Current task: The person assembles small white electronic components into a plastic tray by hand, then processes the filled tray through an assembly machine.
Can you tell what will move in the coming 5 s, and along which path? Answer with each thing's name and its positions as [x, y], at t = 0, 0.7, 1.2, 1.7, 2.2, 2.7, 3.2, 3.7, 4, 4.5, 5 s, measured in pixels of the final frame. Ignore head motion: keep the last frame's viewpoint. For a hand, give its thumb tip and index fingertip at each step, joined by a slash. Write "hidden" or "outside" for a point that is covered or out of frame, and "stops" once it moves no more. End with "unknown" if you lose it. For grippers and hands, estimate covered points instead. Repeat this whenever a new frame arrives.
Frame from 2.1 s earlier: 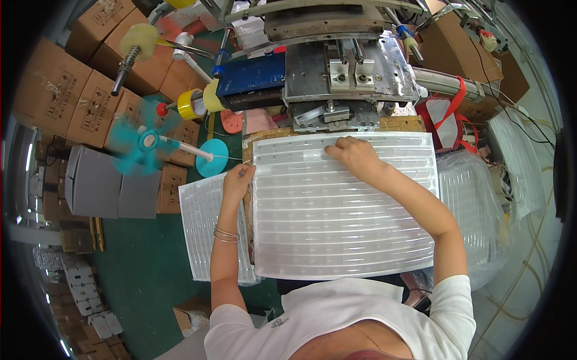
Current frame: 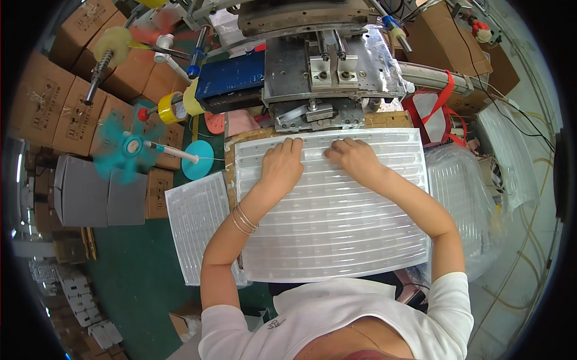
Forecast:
small translucent plastic tube: [321, 42] [321, 42] [303, 36] [306, 123] hidden hidden hidden hidden hidden hidden hidden
small translucent plastic tube: [332, 155] [370, 118] [405, 93] [338, 25] [343, 39] [343, 39] [343, 39] [333, 100] [346, 129] hidden hidden
small translucent plastic tube: hidden hidden hidden hidden [355, 150] [375, 125] [394, 101] [342, 24] [347, 35] stops
small translucent plastic tube: hidden hidden hidden hidden hidden hidden hidden hidden hidden [370, 145] [389, 128]
left hand: [298, 161]/[301, 149] [307, 156]/[310, 144] [314, 72]/[310, 56] [317, 125]/[311, 113] [310, 161]/[314, 152] [292, 140]/[295, 133] [291, 92]/[285, 76] [319, 108]/[315, 89] [337, 141]/[335, 128] [331, 154]/[333, 143] [343, 158]/[351, 144]
right hand: [341, 158]/[331, 153] [363, 127]/[360, 117] [389, 97]/[384, 83] [329, 38]/[331, 27] [354, 158]/[344, 152] [358, 131]/[359, 121] [384, 115]/[378, 99] [331, 47]/[330, 39] [335, 47]/[337, 28] [368, 154]/[362, 146] [379, 133]/[382, 120]

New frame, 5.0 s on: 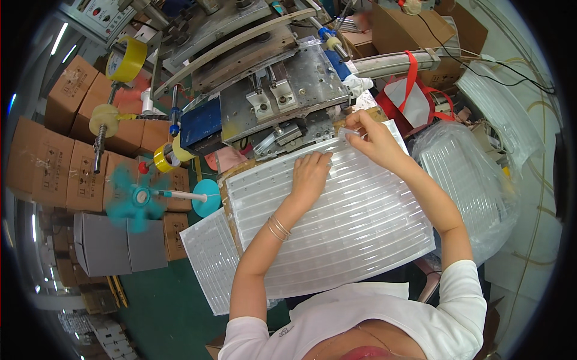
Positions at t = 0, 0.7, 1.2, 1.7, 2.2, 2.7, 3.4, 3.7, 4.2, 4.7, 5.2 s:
small translucent plastic tube: [255, 81] [228, 72] [263, 147] [269, 159] [263, 175] hidden hidden hidden hidden hidden hidden
small translucent plastic tube: [348, 133] [322, 100] [263, 64] [262, 76] [262, 76] [262, 76] [290, 155] [331, 154] hidden hidden hidden
small translucent plastic tube: hidden hidden hidden [351, 156] [332, 157] [313, 128] [268, 64] [267, 70] stops
small translucent plastic tube: hidden hidden hidden hidden hidden hidden hidden hidden [368, 144] [377, 126] [368, 104]
left hand: [327, 170]/[330, 155] [259, 84]/[250, 70] [280, 150]/[271, 142] [271, 167]/[269, 157] [266, 178]/[269, 170] [259, 137]/[252, 125] [303, 161]/[301, 144] [335, 164]/[334, 152] [339, 166]/[344, 158] [363, 157]/[365, 148] [295, 131]/[287, 115]
right hand: [348, 139]/[349, 126] [329, 111]/[325, 93] [273, 70]/[270, 62] [362, 158]/[354, 156] [334, 165]/[331, 152] [325, 141]/[314, 127] [274, 71]/[273, 61] [325, 94]/[323, 78] [374, 152]/[369, 149] [373, 129]/[370, 121] [373, 114]/[362, 102]

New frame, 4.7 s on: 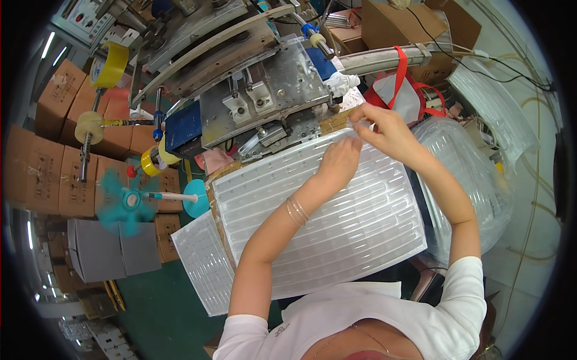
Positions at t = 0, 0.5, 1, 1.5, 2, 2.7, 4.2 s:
small translucent plastic tube: [232, 85] [232, 85] [245, 106] [252, 158] [268, 164] hidden hidden
small translucent plastic tube: [362, 125] [353, 102] [245, 66] [243, 74] [243, 74] [212, 82] hidden
small translucent plastic tube: hidden hidden hidden hidden [354, 124] [307, 96] hidden
left hand: [350, 156]/[353, 147] [277, 132]/[268, 116] [255, 111]/[245, 95] [257, 158]/[253, 147] [275, 163]/[277, 157] [241, 99]/[226, 89] [376, 140]/[374, 135]
right hand: [359, 128]/[356, 120] [359, 113]/[347, 100] [256, 76]/[252, 64] [349, 126]/[350, 126] [362, 134]/[348, 120] [316, 106]/[311, 89] [388, 118]/[383, 108]

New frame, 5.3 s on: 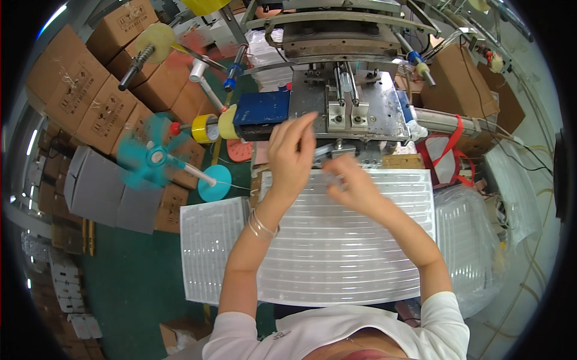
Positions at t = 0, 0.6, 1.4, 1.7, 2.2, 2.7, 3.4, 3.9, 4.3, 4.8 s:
small translucent plastic tube: [340, 81] [284, 139] [230, 190] [285, 187] hidden hidden hidden hidden hidden hidden
small translucent plastic tube: [333, 178] [358, 83] [351, 93] [351, 93] [351, 93] [335, 141] hidden hidden hidden hidden
small translucent plastic tube: hidden hidden hidden [326, 176] [378, 133] [362, 80] [357, 93] [357, 93] [357, 93] [369, 82]
small translucent plastic tube: hidden hidden hidden hidden hidden hidden hidden [331, 174] [354, 169] [399, 106]
left hand: [313, 131]/[312, 116] [294, 140]/[286, 134] [220, 180]/[230, 176] [279, 184]/[287, 185] [341, 130]/[334, 115] [325, 153]/[321, 133] [271, 206]/[273, 192] [287, 201]/[290, 195] [282, 201]/[281, 194] [369, 108]/[366, 89]
right hand: [332, 184]/[327, 169] [362, 87]/[366, 75] [268, 211]/[259, 201] [315, 180]/[317, 172] [369, 151]/[368, 133] [361, 90]/[361, 86] [308, 207]/[303, 203] [334, 180]/[331, 173] [355, 175]/[351, 165] [393, 116]/[398, 101]

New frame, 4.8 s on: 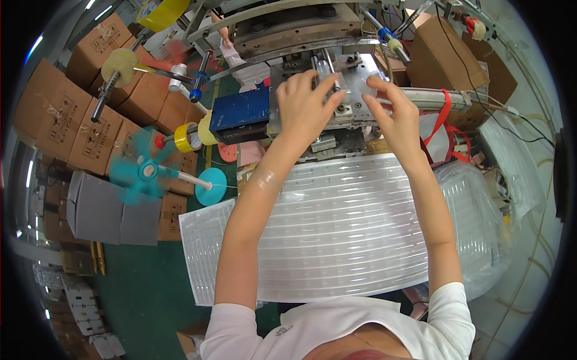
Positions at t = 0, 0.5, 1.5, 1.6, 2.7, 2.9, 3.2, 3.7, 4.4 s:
small translucent plastic tube: [324, 72] [247, 142] [280, 186] [279, 185] hidden hidden hidden hidden hidden
small translucent plastic tube: [371, 89] [325, 68] [296, 86] [296, 86] [299, 168] hidden hidden hidden hidden
small translucent plastic tube: hidden hidden [314, 169] [315, 167] [328, 66] [318, 75] [318, 75] [318, 75] [306, 71]
small translucent plastic tube: hidden hidden hidden hidden hidden hidden [322, 187] [373, 150] [355, 85]
left hand: [340, 97]/[333, 77] [242, 148]/[242, 139] [276, 194]/[277, 181] [275, 191]/[276, 179] [299, 179]/[300, 161] [290, 203]/[292, 191] [301, 196]/[303, 180] [304, 199]/[306, 182] [313, 92]/[309, 78]
right hand: [365, 101]/[368, 85] [332, 77]/[333, 58] [315, 178]/[311, 172] [316, 175]/[313, 169] [333, 84]/[331, 67] [325, 179]/[313, 170] [330, 191]/[322, 185] [361, 156]/[358, 147] [347, 98]/[347, 83]

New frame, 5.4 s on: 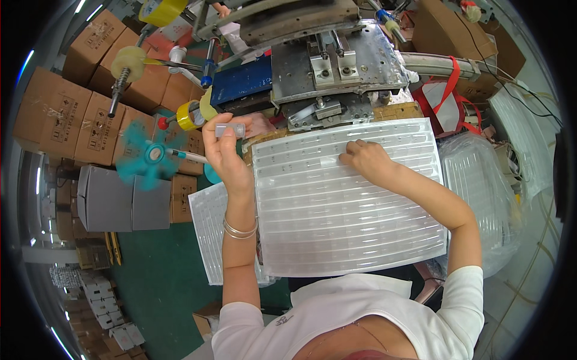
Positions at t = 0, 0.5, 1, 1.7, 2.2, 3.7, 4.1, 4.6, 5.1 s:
small translucent plastic tube: [230, 130] [251, 128] hidden hidden hidden hidden hidden hidden hidden
small translucent plastic tube: [320, 44] [320, 44] [320, 44] [323, 125] hidden hidden hidden hidden hidden
small translucent plastic tube: [343, 159] [370, 113] [364, 81] [321, 31] [315, 45] [262, 124] [242, 197] [245, 186] hidden
small translucent plastic tube: hidden hidden hidden hidden [358, 153] [318, 31] [320, 42] stops
small translucent plastic tube: hidden hidden hidden hidden hidden hidden hidden [375, 151] [371, 137]
left hand: [226, 128]/[227, 114] [251, 128]/[251, 117] [305, 84]/[302, 63] [326, 135]/[322, 119] [330, 162]/[335, 150] [252, 118]/[253, 116] [237, 187]/[240, 189] [253, 185]/[251, 184] [294, 138]/[301, 120]
right hand: [356, 163]/[345, 158] [364, 117]/[364, 107] [369, 92]/[366, 74] [332, 40]/[331, 27] [367, 159]/[360, 154] [322, 41]/[324, 32] [363, 96]/[361, 84] [380, 157]/[376, 155] [371, 145]/[370, 136]

